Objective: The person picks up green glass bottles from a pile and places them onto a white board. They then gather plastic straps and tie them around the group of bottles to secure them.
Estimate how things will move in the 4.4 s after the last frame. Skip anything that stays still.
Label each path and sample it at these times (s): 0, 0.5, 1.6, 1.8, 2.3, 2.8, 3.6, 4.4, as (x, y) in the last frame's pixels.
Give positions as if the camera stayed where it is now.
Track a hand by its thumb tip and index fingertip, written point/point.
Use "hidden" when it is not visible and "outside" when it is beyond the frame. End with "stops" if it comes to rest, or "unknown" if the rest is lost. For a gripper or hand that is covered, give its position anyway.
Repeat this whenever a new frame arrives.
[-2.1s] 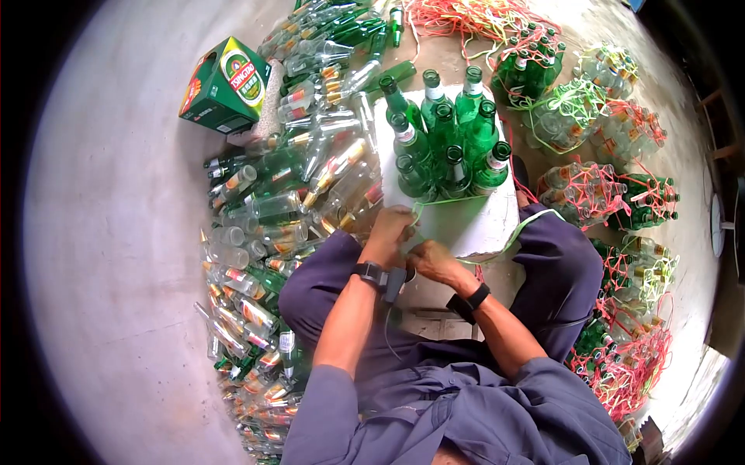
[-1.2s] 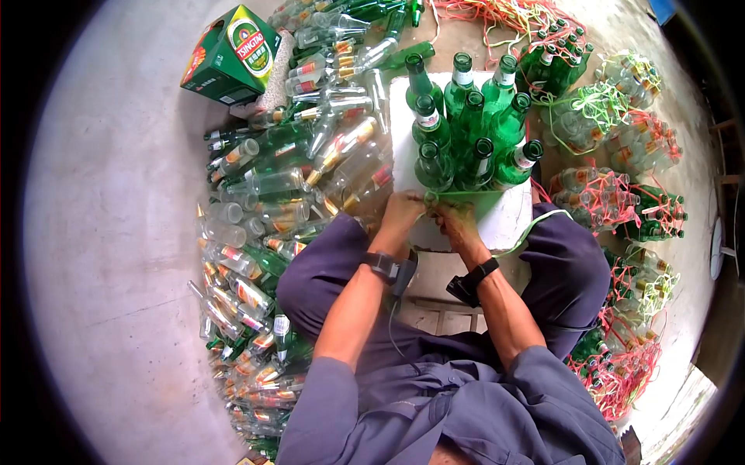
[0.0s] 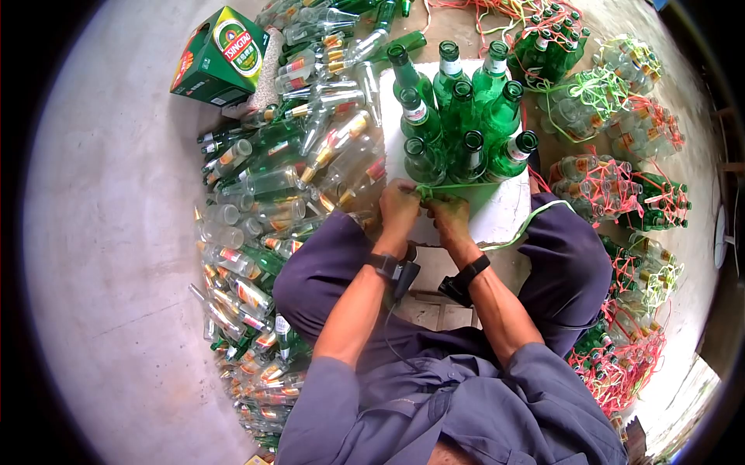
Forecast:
green and red plastic strap: (426, 192) (425, 192) (426, 191) (427, 192) (427, 192) (426, 192) (432, 197) (435, 223)
left hand: (414, 192)/(414, 186) (415, 192)/(408, 180) (416, 192)/(417, 187) (420, 194)/(421, 190) (418, 188)/(417, 187) (415, 181)/(417, 186) (406, 179)/(410, 180) (430, 195)/(432, 200)
right hand: (426, 197)/(426, 199) (427, 198)/(428, 201) (428, 197)/(424, 198) (428, 196)/(423, 198) (428, 199)/(425, 204) (433, 202)/(435, 213) (445, 207)/(442, 220) (431, 231)/(435, 242)

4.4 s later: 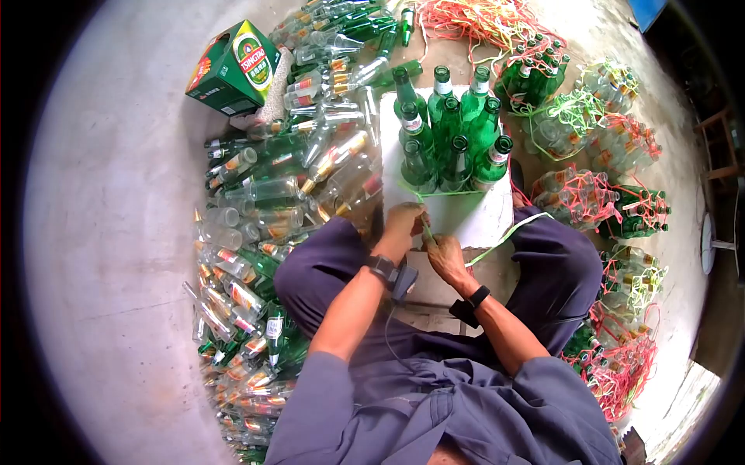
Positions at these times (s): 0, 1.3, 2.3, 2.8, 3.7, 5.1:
green and red plastic strap: (426, 226) (444, 225) (427, 174) (422, 178) (448, 208) (416, 215)
left hand: (422, 200)/(424, 205) (428, 201)/(442, 214) (351, 165)/(358, 173) (395, 157)/(401, 138) (423, 146)/(414, 134) (428, 163)/(427, 142)
right hand: (423, 232)/(426, 244) (454, 238)/(458, 245) (479, 181)/(489, 189) (441, 188)/(455, 201) (479, 243)/(490, 245) (422, 268)/(443, 276)

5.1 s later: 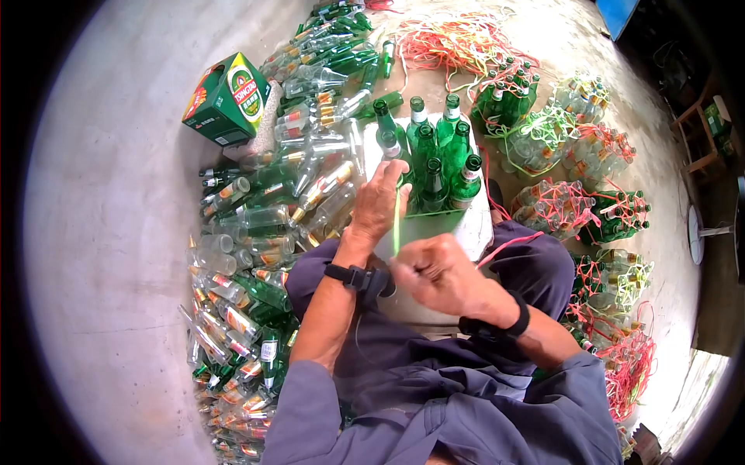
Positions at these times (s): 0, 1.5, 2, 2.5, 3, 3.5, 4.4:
green and red plastic strap: (397, 227) (453, 180) (482, 174) (485, 162) (436, 180) (430, 187) (398, 214)
left hand: (406, 184)/(404, 165) (407, 191)/(405, 166) (528, 207)/(527, 192) (463, 189)/(470, 188) (351, 76)/(366, 75) (345, 156)/(350, 167) (424, 285)/(428, 296)
right hand: (402, 267)/(421, 274) (525, 158)/(527, 171) (522, 145)/(514, 144) (525, 143)/(509, 139) (505, 122)/(499, 107) (486, 130)/(477, 125) (403, 243)/(398, 246)

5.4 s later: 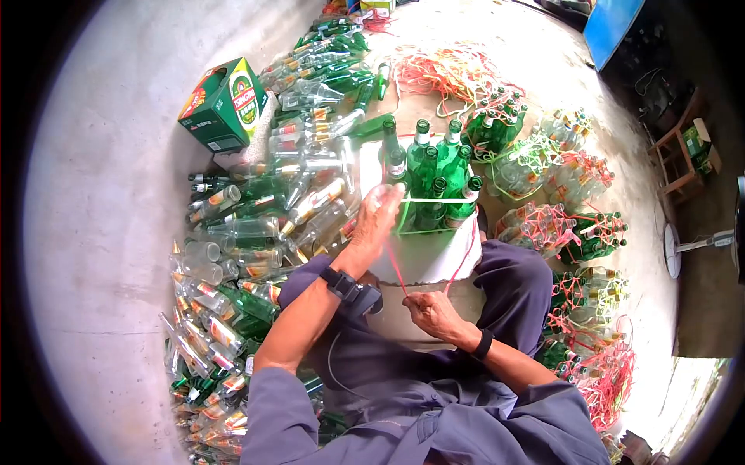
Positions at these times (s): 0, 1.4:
green and red plastic strap: (396, 238) (413, 201)
right hand: (410, 299)/(410, 305) (426, 191)/(443, 199)

